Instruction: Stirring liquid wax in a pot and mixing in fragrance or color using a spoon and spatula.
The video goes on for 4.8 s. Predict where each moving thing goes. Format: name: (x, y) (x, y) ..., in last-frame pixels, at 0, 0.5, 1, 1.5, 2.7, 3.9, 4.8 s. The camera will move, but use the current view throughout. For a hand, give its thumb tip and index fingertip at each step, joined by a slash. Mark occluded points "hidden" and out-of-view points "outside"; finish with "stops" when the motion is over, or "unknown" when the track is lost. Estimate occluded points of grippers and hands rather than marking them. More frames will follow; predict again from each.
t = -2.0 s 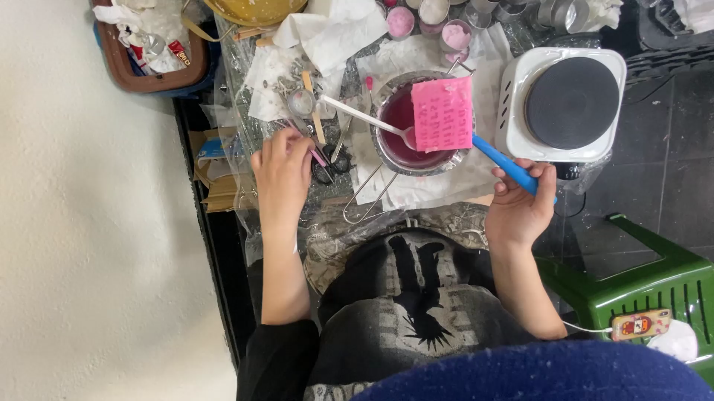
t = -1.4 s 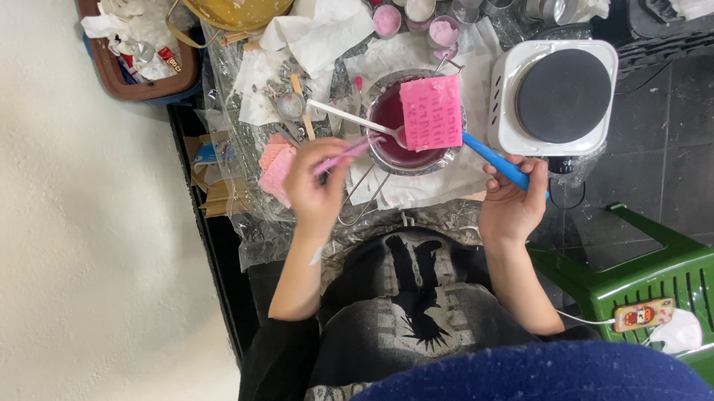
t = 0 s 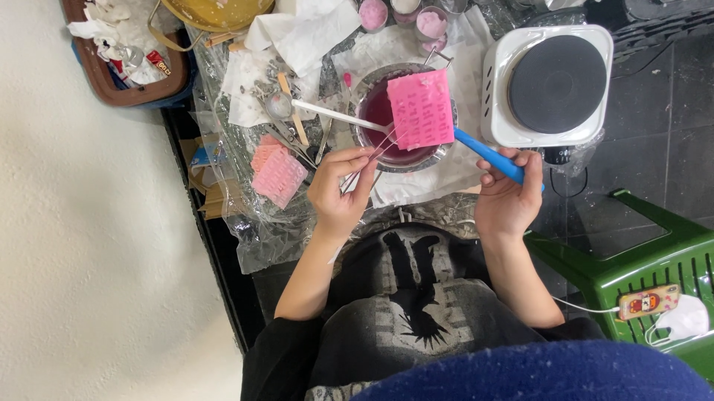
pink tweezers: (369, 159) (379, 169) (381, 169) (367, 160) stops
left hand: (374, 158)/(361, 160) (384, 170)/(370, 171) (389, 169)/(375, 170) (365, 165)/(352, 168) (357, 162)/(354, 159) stops

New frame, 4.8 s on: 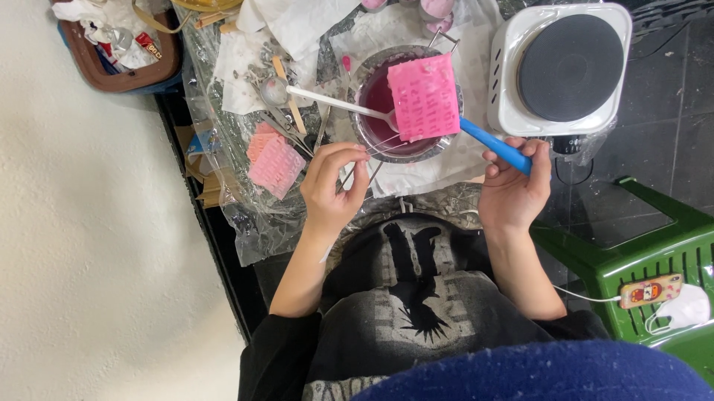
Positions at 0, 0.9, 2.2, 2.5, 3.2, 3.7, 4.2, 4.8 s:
pink textured wax sheet: (424, 98) (424, 97) (431, 95) (432, 95) (433, 96) (438, 93) (440, 91) (432, 89)
long white plastic spoon: (343, 105) (343, 105) (343, 105) (343, 105) (343, 105) (314, 107) (315, 112) (342, 124)
pink tweezers: (368, 150) (366, 149) (351, 138) (321, 142) hidden hidden hidden hidden
left hand: (362, 156)/(360, 153) (360, 154)/(358, 152) (350, 147)/(346, 132) (321, 144)/(316, 135) (336, 112)/(318, 78) (282, 101)/(293, 100) (275, 113)/(292, 106) (308, 127)/(320, 119)

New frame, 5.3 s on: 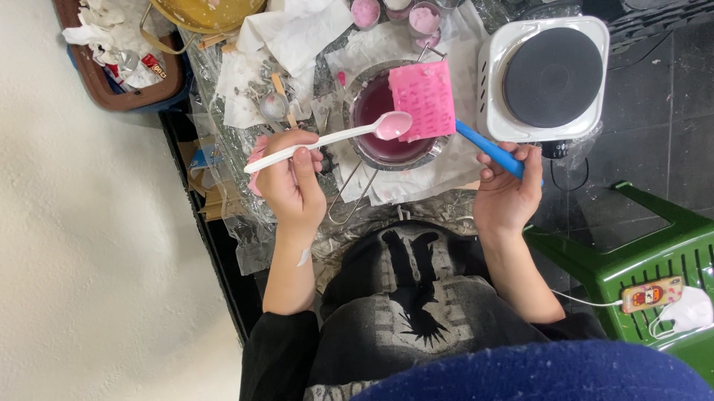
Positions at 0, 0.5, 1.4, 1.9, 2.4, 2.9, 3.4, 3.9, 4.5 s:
long white plastic spoon: (329, 139) (320, 133) (305, 135) (332, 144) (355, 158) (324, 163) (337, 137) (339, 133) (348, 141)
left hand: (304, 143)/(311, 136) (295, 134)/(301, 128) (271, 139)/(283, 133) (306, 145)/(311, 142) (338, 166)/(333, 159) (300, 172)/(299, 164) (320, 143)/(319, 136) (314, 150)/(283, 120) (289, 146)/(279, 141)

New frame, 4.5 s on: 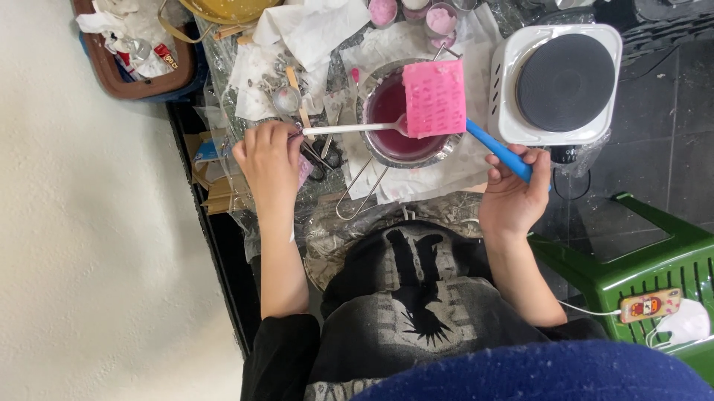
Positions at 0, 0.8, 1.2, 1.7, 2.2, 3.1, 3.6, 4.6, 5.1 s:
long white plastic spoon: (357, 128) (357, 128) (357, 128) (357, 128) (357, 128) (342, 141) (344, 139) (350, 140) (326, 136)
pink tweezers: hidden (399, 151) (403, 148) (391, 150) (293, 135) (315, 131) stops
left hand: (301, 138)/(292, 132) (406, 157)/(400, 146) (410, 151)/(403, 142) (400, 153)/(394, 145) (301, 130)/(298, 117) (280, 149)/(301, 149) (271, 152)/(297, 151) (282, 159)/(304, 152) (259, 159)/(280, 153)

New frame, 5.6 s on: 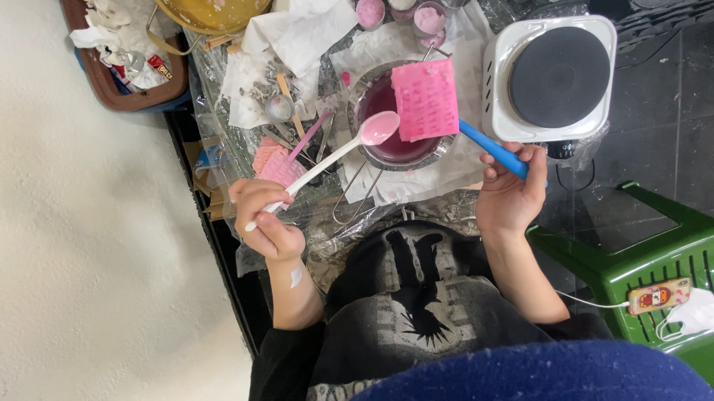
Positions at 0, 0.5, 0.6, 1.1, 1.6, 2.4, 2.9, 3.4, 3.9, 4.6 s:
pink textured wax sheet: (425, 99) (423, 101) (424, 101) (425, 104) (424, 104) (424, 103) (430, 97) (437, 87) (414, 57) (358, 16)
blue silicone spatula: (479, 138) (477, 140) (478, 138) (479, 141) (478, 141) (479, 142) (483, 134) (491, 125) (484, 84) (441, 25)
long white plastic spoon: (325, 164) (324, 169) (324, 169) (330, 176) (339, 176) (352, 181) (299, 135) (214, 72) (172, 49) (160, 52)
left hand: (261, 211)/(283, 194) (261, 214)/(281, 197) (261, 217)/(279, 199) (270, 228)/(289, 209) (285, 233)/(302, 212) (307, 247)/(322, 223) (227, 183)/(252, 168) (158, 124)/(183, 108) (148, 108)/(161, 89) (139, 120)/(150, 99)
right hand: (546, 152)/(524, 160) (545, 152)/(524, 160) (546, 152)/(525, 160) (542, 150)/(524, 159) (543, 150)/(524, 160) (545, 153)/(525, 161) (551, 148)/(530, 156) (562, 137)/(540, 145) (571, 81)/(545, 95) outside/(510, 15)

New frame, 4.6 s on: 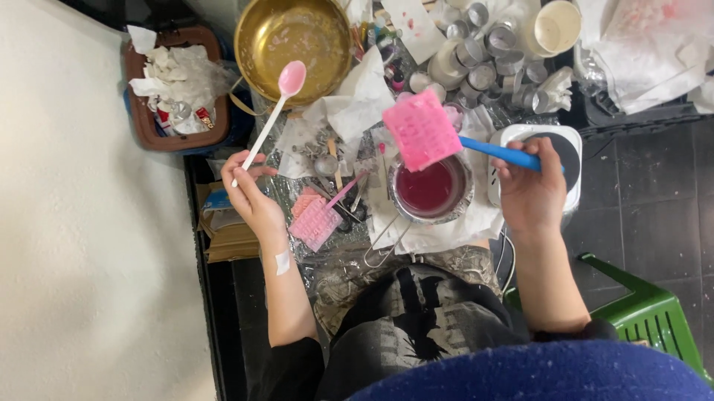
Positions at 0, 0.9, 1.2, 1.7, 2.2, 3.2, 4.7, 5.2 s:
pink textured wax sheet: (422, 129) (330, 68) (335, 69) (343, 71) stops
blue silicone spatula: (483, 148) (372, 63) (375, 54) (431, 51) (564, 198) (568, 236) (527, 261) (505, 261)
long white plastic spoon: (269, 124) (276, 109) (282, 110) (284, 114) (313, 158) (420, 225) (429, 231) (432, 230)
left hand: (236, 169)/(248, 155) (257, 145)/(265, 135) (264, 143)/(271, 134) (269, 146)/(274, 137) (276, 204)/(288, 189) (390, 255)/(396, 246) (403, 259)/(406, 260) (419, 257)/(419, 255)
right hand: (550, 142)/(533, 153) (402, 42)/(396, 51) (395, 50)/(395, 52) (493, 34)/(474, 49) (657, 211)/(617, 216) (663, 250)/(622, 252) (601, 304)/(563, 284) (539, 298)/(524, 284)

